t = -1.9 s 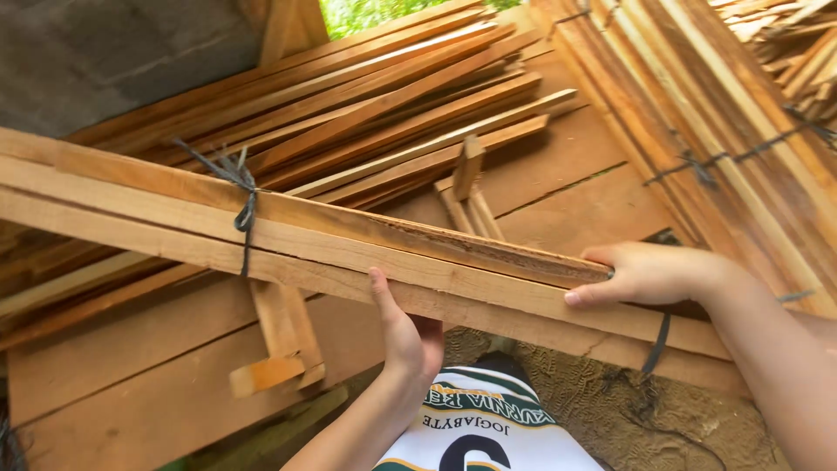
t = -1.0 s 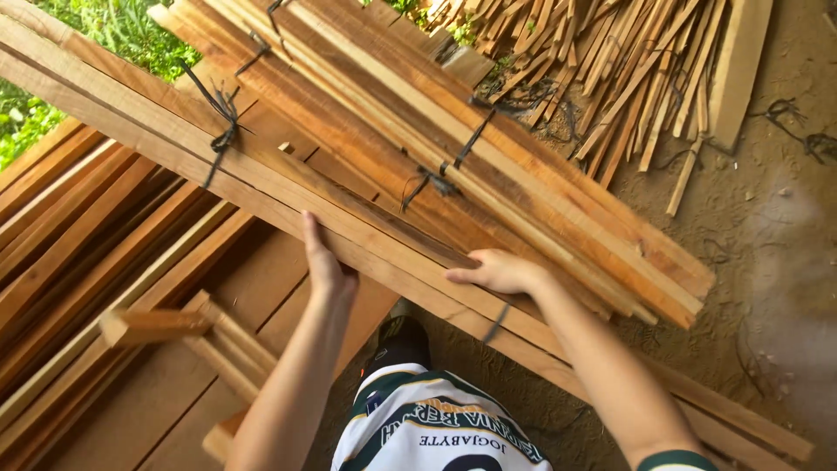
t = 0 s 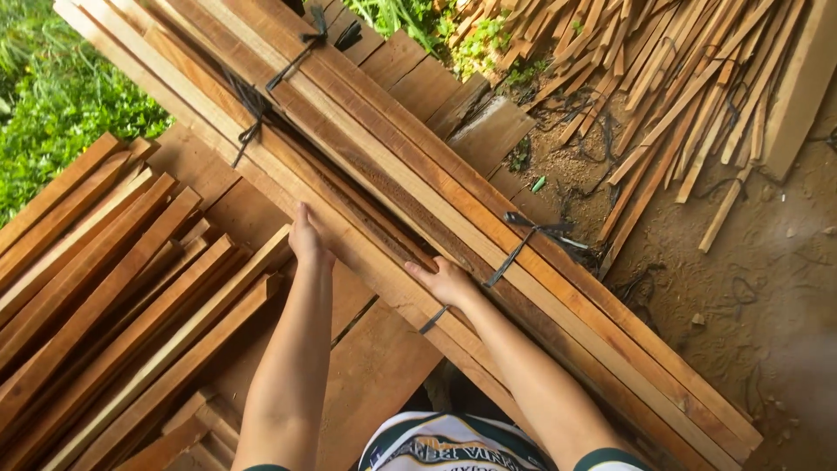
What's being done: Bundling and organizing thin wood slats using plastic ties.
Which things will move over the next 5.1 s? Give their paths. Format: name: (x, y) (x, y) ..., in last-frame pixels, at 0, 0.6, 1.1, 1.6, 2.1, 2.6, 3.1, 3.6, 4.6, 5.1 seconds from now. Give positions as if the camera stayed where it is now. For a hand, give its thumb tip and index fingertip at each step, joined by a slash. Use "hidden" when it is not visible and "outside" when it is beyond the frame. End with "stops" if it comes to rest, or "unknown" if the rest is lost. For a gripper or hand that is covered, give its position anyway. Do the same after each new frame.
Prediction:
tied bundle of wood slats: (347, 222) (341, 167) (361, 162) (367, 162) (368, 162) (360, 169) (355, 161) stops
left hand: (300, 199)/(302, 212) (341, 225)/(355, 234) (406, 209)/(385, 221) (402, 213)/(385, 219) (407, 201)/(387, 217) (403, 207)/(388, 222) (409, 245)/(378, 233) (383, 310)/(354, 292) (205, 443)/(195, 441) (209, 427)/(204, 425)
right hand: (408, 265)/(428, 270) (424, 293)/(449, 231) (440, 282)/(452, 224) (445, 279)/(456, 221) (441, 278)/(452, 224) (438, 274)/(452, 226) (454, 269)/(464, 240) (436, 314)/(439, 289) (261, 346)/(253, 324) (267, 346)/(269, 325)

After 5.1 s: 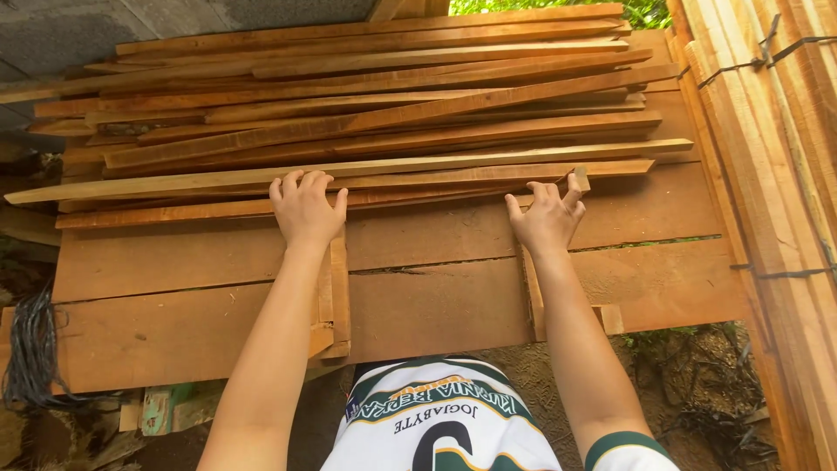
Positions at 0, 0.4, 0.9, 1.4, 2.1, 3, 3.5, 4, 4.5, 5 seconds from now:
long orange-brown wood slat: (382, 119) (382, 119) (398, 127) (440, 131) (413, 239) (423, 271) (423, 303) stops
left hand: (343, 191)/(328, 182) (388, 160)/(374, 144) (374, 142)/(369, 125) (374, 150)/(368, 121) (395, 254)/(393, 232) (399, 275)/(395, 265) (400, 309)/(390, 298) (398, 318)/(387, 304) (405, 315)/(393, 296) (404, 312)/(394, 301)
right hand: (509, 201)/(529, 190) (467, 174)/(482, 160) (475, 129)/(481, 102) (512, 145)/(519, 110) (469, 248)/(469, 226) (466, 272)/(468, 262) (465, 304)/(473, 294) (468, 312)/(478, 295) (461, 309)/(468, 290) (463, 308)/(471, 294)

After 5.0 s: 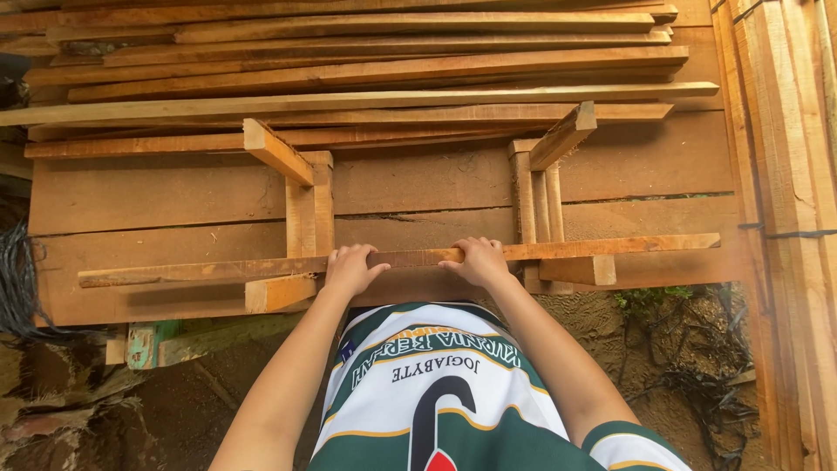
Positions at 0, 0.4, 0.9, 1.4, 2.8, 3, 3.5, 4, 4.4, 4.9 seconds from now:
left hand: (384, 267)/(374, 255) (383, 269)/(374, 256) (384, 275)/(373, 259) (392, 269)/(386, 254) (405, 270)/(391, 260) (399, 271)/(397, 252) (403, 269)/(396, 258) (406, 237)/(399, 235) (377, 144)/(370, 124) (372, 137)/(369, 120)
right hand: (444, 264)/(454, 251) (441, 267)/(456, 256) (446, 272)/(459, 256) (442, 263)/(455, 250) (449, 270)/(463, 253) (440, 266)/(450, 246) (428, 263)/(449, 261) (430, 242)/(448, 235) (437, 139)/(444, 113) (444, 129)/(445, 108)

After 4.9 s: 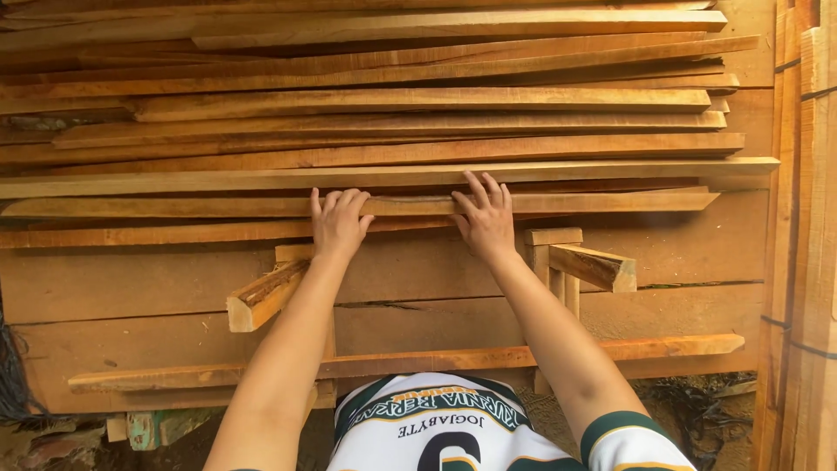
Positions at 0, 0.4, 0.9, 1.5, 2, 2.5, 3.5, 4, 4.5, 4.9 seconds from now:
tan slat with bark streak and angled tip: (379, 205) (390, 172) (382, 168) stops
long pale cream wood slat: (379, 175) (379, 175) (379, 175) (390, 194) (374, 196) stops
short golden wood slat: (421, 101) (421, 101) (421, 101) (421, 101) (423, 94) (424, 126) (418, 286) (416, 323) (418, 349) (418, 349)
left hand: (371, 217)/(367, 195) (369, 187)/(363, 165) (386, 196)/(378, 184) (381, 190)/(369, 171) (374, 124)/(360, 107) (366, 143)/(356, 119) (379, 290)/(376, 274) (392, 330)/(382, 307) (400, 366)/(383, 330) (401, 363)/(385, 328)
right hand: (453, 214)/(455, 194) (454, 175)/(458, 147) (432, 213)/(432, 194) (443, 179)/(446, 166) (455, 106)/(486, 74) (461, 151)/(471, 124) (455, 300)/(462, 279) (443, 327)/(448, 309) (435, 359)/(457, 339) (435, 363)/(459, 342)

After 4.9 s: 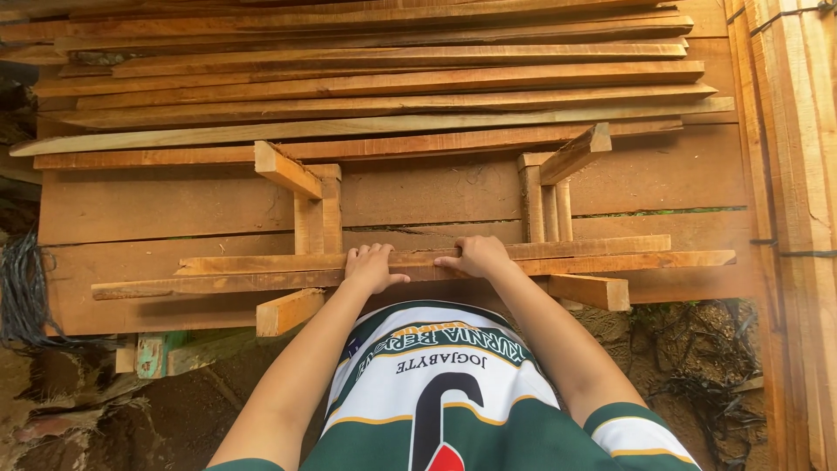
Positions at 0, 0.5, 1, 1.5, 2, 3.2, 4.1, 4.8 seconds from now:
short golden wood slat: (421, 258) (426, 253) (423, 253) (421, 257) (421, 247) hidden (432, 232) (432, 232)
short pale blunt-ended wood slat: outside outside outside outside outside outside (439, 7) (458, 56)
left hand: (405, 279)/(390, 251) (406, 283)/(391, 243) (405, 278)/(389, 248) (405, 282)/(389, 256) (405, 281)/(387, 260) outside (373, 49)/(357, 18) (371, 96)/(357, 48)
right hand: (437, 263)/(460, 256) (442, 256)/(453, 244) (428, 259)/(451, 251) (427, 261)/(453, 252) (425, 220)/(440, 227) outside (446, 26)/outside (454, 87)/(462, 30)

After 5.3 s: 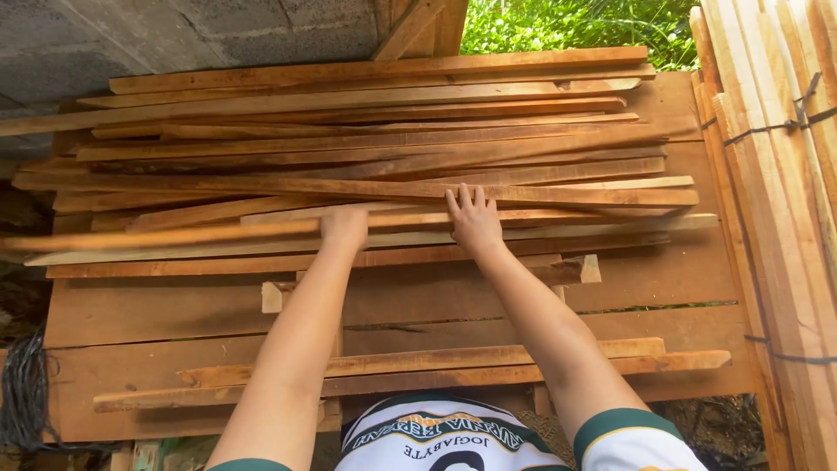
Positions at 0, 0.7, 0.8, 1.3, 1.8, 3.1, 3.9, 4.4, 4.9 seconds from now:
long slat with pointed bark ends: (333, 225) (381, 262) (390, 281) (405, 299) (412, 305) (418, 322) stops
short pale blunt-ended wood slat: (438, 205) (466, 214) stops
left hand: (358, 233)/(356, 220) (349, 286)/(340, 287) (358, 315)/(346, 308) (409, 308)/(399, 293) (404, 315)/(396, 296) (396, 376)/(401, 335) (394, 376)/(406, 339) (389, 361)/(406, 336) (404, 376)/(406, 335)
right hand: (455, 233)/(450, 192) (473, 269)/(481, 246) (480, 280)/(491, 258) (467, 312)/(480, 290) (452, 307)/(461, 296) (458, 332)/(471, 313) (454, 329)/(462, 312) (453, 329)/(459, 312) (471, 375)/(464, 332)

